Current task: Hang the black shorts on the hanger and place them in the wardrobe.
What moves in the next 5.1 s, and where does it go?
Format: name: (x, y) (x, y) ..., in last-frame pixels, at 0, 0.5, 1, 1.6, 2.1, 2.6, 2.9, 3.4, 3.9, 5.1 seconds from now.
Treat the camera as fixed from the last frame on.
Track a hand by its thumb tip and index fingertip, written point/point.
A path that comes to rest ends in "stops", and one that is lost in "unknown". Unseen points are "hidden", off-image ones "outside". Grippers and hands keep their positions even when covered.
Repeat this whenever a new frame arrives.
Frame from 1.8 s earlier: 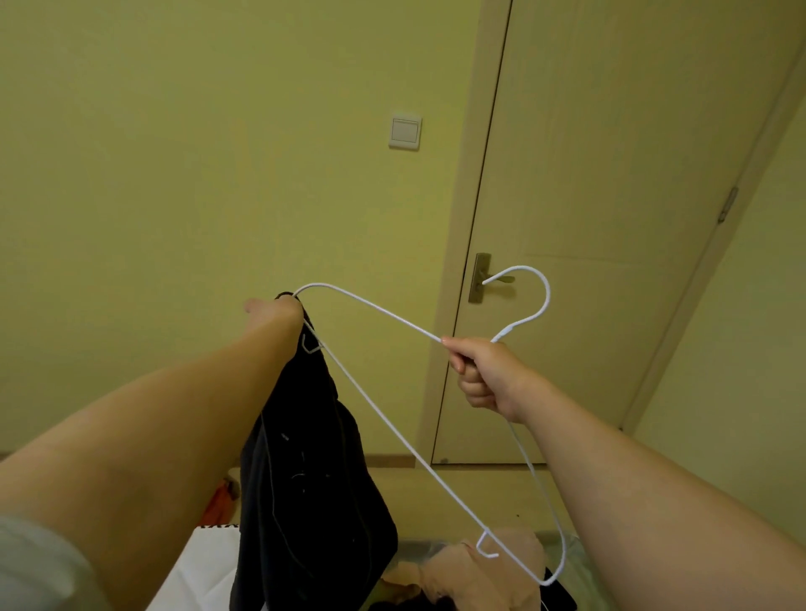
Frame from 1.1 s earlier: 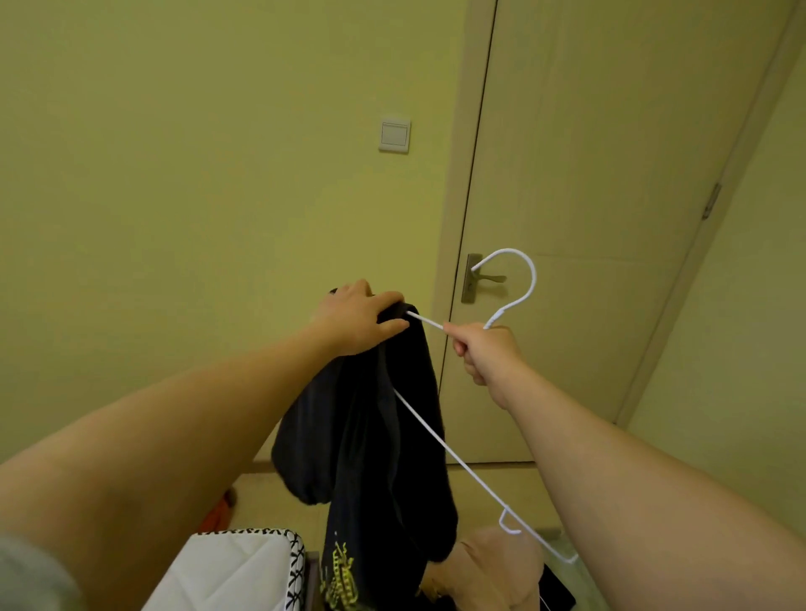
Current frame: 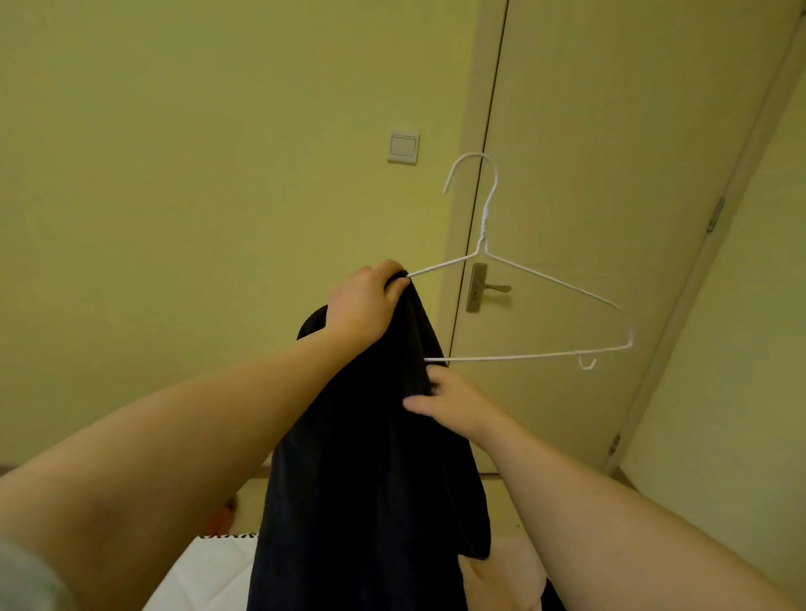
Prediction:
black shorts with yellow print: (365, 460) (344, 396) (337, 411) (318, 421) (329, 420) (363, 458) (383, 471) (377, 512) outside hidden
white wire hanger: (485, 300) (467, 216) (442, 182) (408, 225) (378, 275) (404, 317) (415, 324) (413, 356) (411, 471) hidden
left hand: (403, 271)/(402, 270) (372, 205)/(374, 203) (342, 172)/(345, 169) (316, 194)/(320, 188) (292, 239)/(295, 234) (327, 287)/(331, 282) (333, 289)/(340, 290) (388, 311)/(390, 324) (398, 447)/(396, 445) unknown
right hand: (402, 404)/(399, 393) (393, 469)/(400, 425) (428, 500)/(436, 466) (458, 477)/(469, 466) (509, 402)/(511, 404) (486, 345)/(494, 352) (476, 343)/(492, 337) (482, 391)/(501, 385) (483, 533)/(501, 518) unknown

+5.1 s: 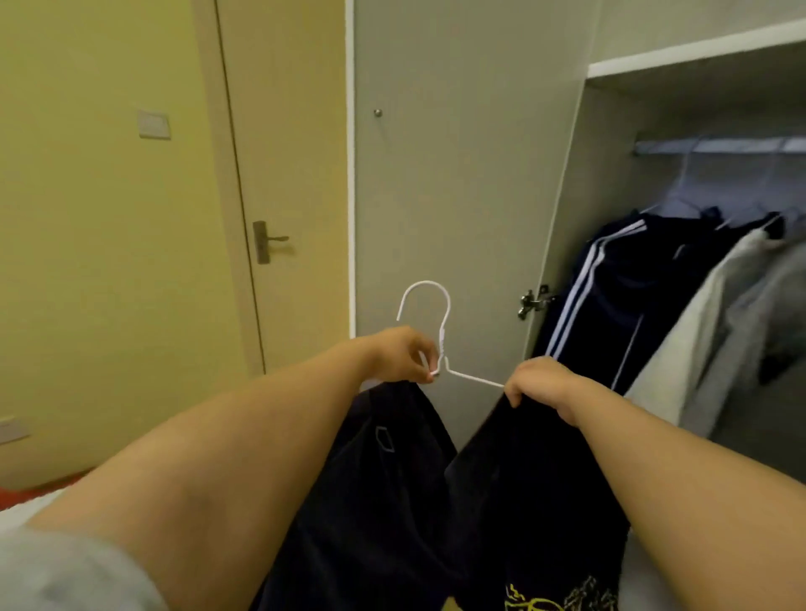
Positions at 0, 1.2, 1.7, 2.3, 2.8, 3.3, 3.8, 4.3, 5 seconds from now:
black shorts with yellow print: (453, 517) outside outside outside outside outside outside outside outside
white wire hanger: (443, 384) outside outside outside outside outside outside outside outside
left hand: (430, 376)/(435, 374) outside outside outside outside outside outside outside outside
right hand: (512, 403)/(512, 397) outside outside outside outside outside outside outside outside

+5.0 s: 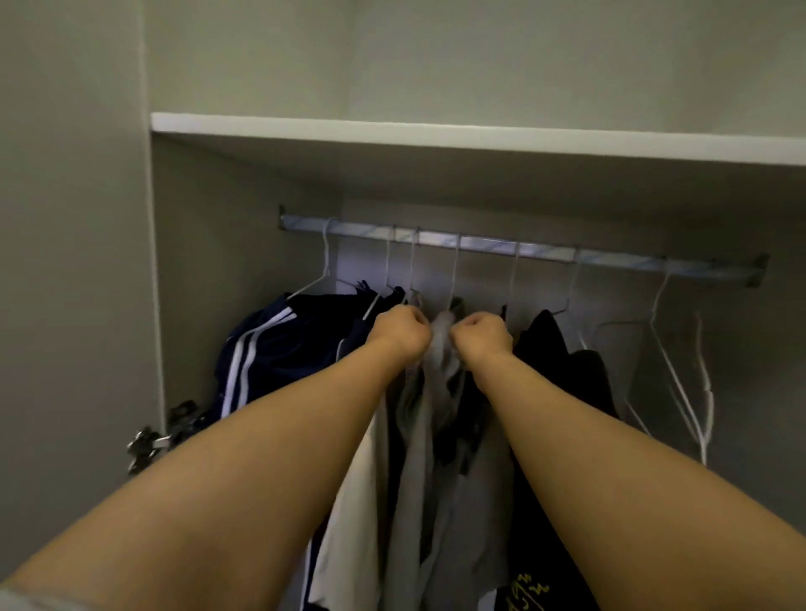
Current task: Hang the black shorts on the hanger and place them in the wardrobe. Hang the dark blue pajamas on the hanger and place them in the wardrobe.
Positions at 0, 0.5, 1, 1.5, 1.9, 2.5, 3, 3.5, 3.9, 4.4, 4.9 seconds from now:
left hand: (420, 325)/(426, 332) (92, 557)/(115, 555) outside unknown
right hand: (454, 326)/(453, 331) (172, 552)/(155, 565) unknown

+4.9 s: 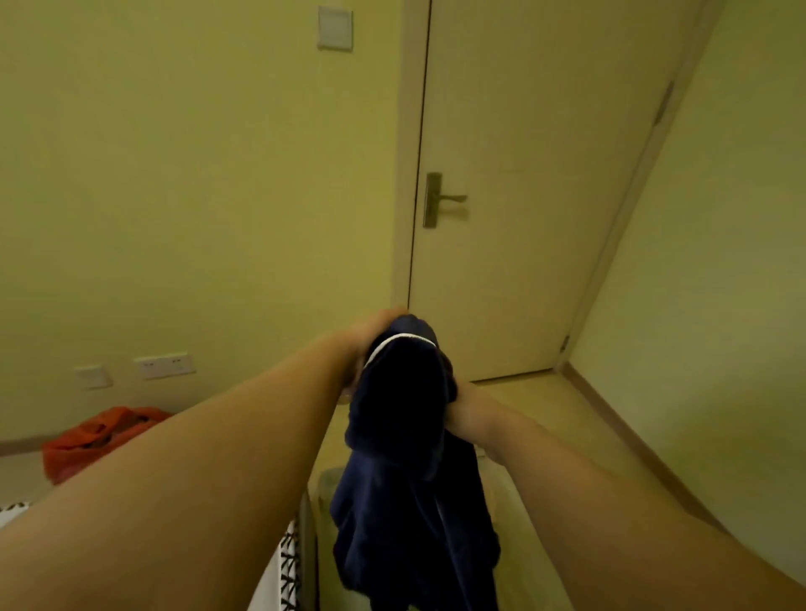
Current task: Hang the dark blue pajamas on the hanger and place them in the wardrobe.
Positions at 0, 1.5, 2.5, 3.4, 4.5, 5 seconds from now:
dark blue velvet pajamas: (409, 479) (463, 318) (489, 326) (419, 355) (475, 364) (445, 407)
left hand: (414, 310)/(417, 328) (467, 265)/(468, 175) (523, 17)/(515, 38) (459, 121)/(479, 106) (500, 215)/(484, 185) (504, 161)/(501, 171)
right hand: (421, 402)/(412, 393) (534, 124)/(567, 134) (534, 169)/(542, 164) (480, 178)/(481, 154) (544, 167)/(549, 165) (525, 204)/(533, 171)

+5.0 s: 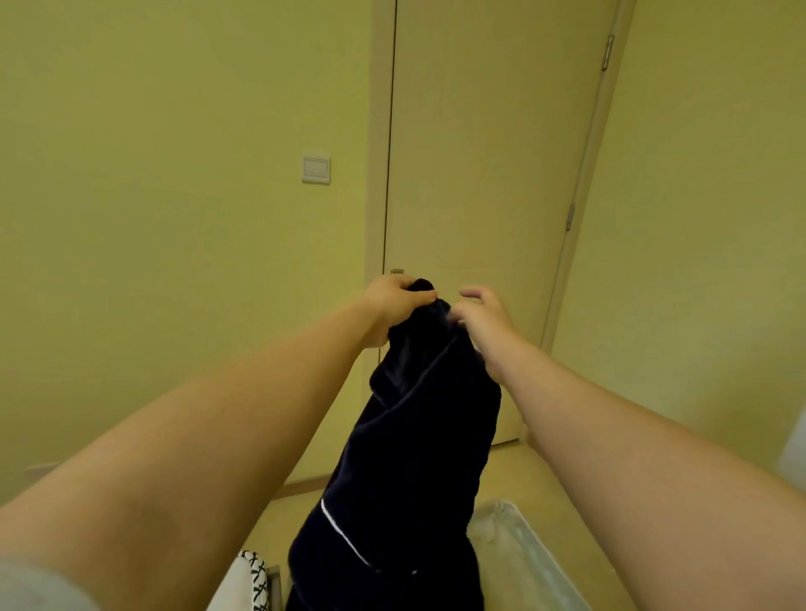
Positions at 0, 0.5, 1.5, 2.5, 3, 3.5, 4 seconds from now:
dark blue velvet pajamas: (409, 460) (422, 500) outside hidden outside outside hidden
left hand: (436, 293)/(436, 297) (481, 336)/(463, 341) outside unknown
right hand: (451, 317)/(455, 296) (457, 347)/(436, 345) outside unknown

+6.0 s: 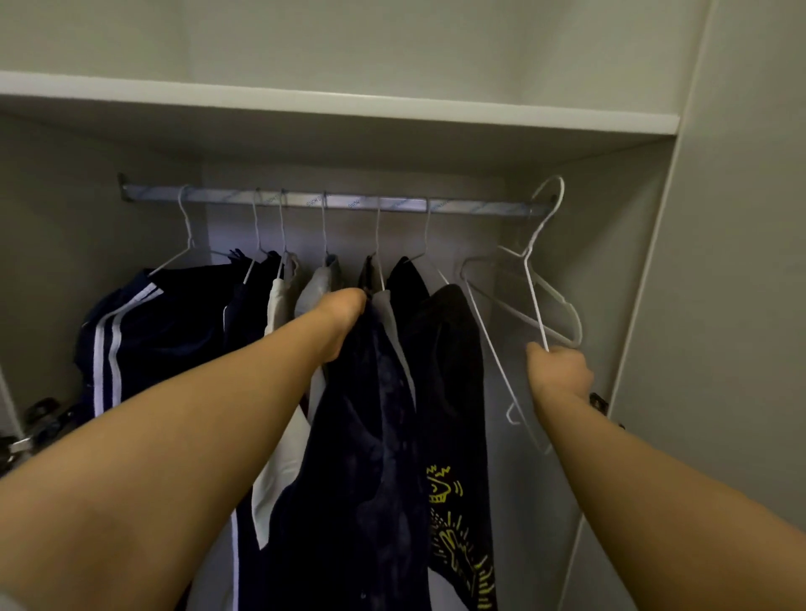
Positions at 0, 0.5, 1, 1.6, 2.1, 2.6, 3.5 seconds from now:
dark blue velvet pajamas: (353, 472) (300, 560) outside outside (297, 604) (381, 590) (250, 571)
white wire hanger: (523, 315) (536, 437) (477, 484) (466, 506) (435, 458) (457, 376) (308, 326)
left hand: (364, 304)/(365, 308) (332, 336)/(331, 330) (262, 399)/(258, 394) (265, 376)/(261, 367) (395, 402)/(393, 359) (410, 337)/(387, 345) (211, 284)/(209, 300)
right hand: (534, 344)/(527, 360) (519, 390)/(538, 410) (469, 415)/(460, 433) (441, 443)/(439, 465) (413, 406)/(423, 420) (426, 355)/(439, 347) (466, 481)/(477, 467)

